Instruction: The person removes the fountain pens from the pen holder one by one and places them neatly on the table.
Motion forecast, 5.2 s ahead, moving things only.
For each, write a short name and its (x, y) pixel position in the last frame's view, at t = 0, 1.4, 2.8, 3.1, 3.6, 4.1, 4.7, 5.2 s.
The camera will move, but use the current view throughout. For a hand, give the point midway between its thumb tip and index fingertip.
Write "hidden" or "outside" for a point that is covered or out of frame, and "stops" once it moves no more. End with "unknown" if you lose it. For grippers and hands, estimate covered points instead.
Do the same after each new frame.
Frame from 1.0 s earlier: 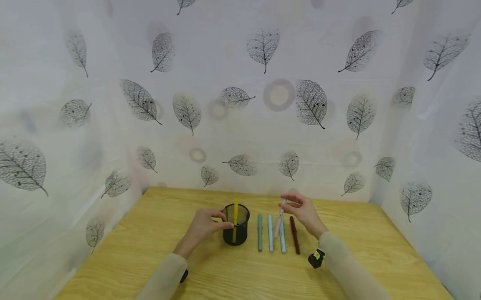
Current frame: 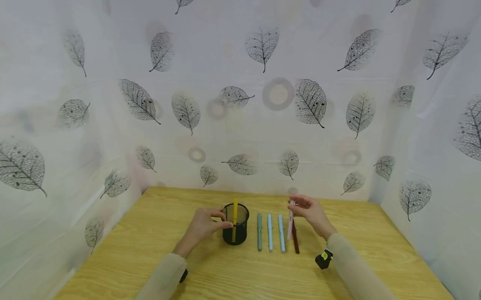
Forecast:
pale pink fountain pen: (291, 221) (305, 231) (305, 238) (305, 237) (306, 237) (304, 233) stops
right hand: (289, 202) (301, 214) (299, 224) (299, 224) (301, 223) (300, 221) (303, 214) (295, 208)

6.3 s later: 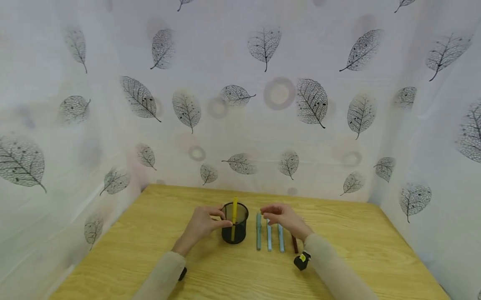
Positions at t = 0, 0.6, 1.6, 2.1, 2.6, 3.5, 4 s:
right hand: (262, 213) (249, 208) (242, 201) (239, 200) (234, 202) (232, 205) (231, 205)

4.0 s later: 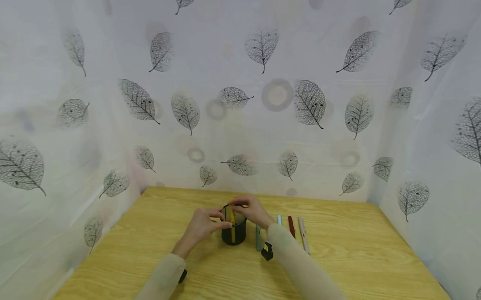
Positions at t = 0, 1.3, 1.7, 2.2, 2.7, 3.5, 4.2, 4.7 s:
yellow fountain pen: (233, 222) (240, 211) (241, 208) (251, 203) (260, 208) (277, 220) (293, 223) (302, 225)
right hand: (230, 206) (240, 193) (244, 192) (257, 187) (265, 191) (276, 203) (288, 207) (297, 209)

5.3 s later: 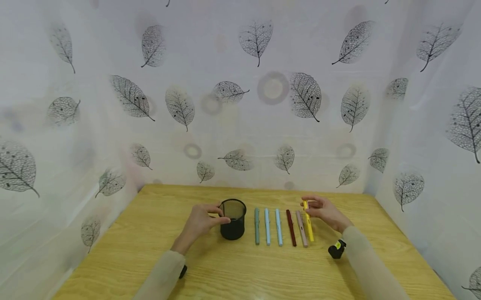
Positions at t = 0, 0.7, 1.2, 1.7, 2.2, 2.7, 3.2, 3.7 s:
yellow fountain pen: (309, 222) (313, 225) (314, 229) stops
right hand: (304, 205) (308, 210) (307, 215) (309, 216) (309, 216) (313, 209) (303, 208) (295, 211)

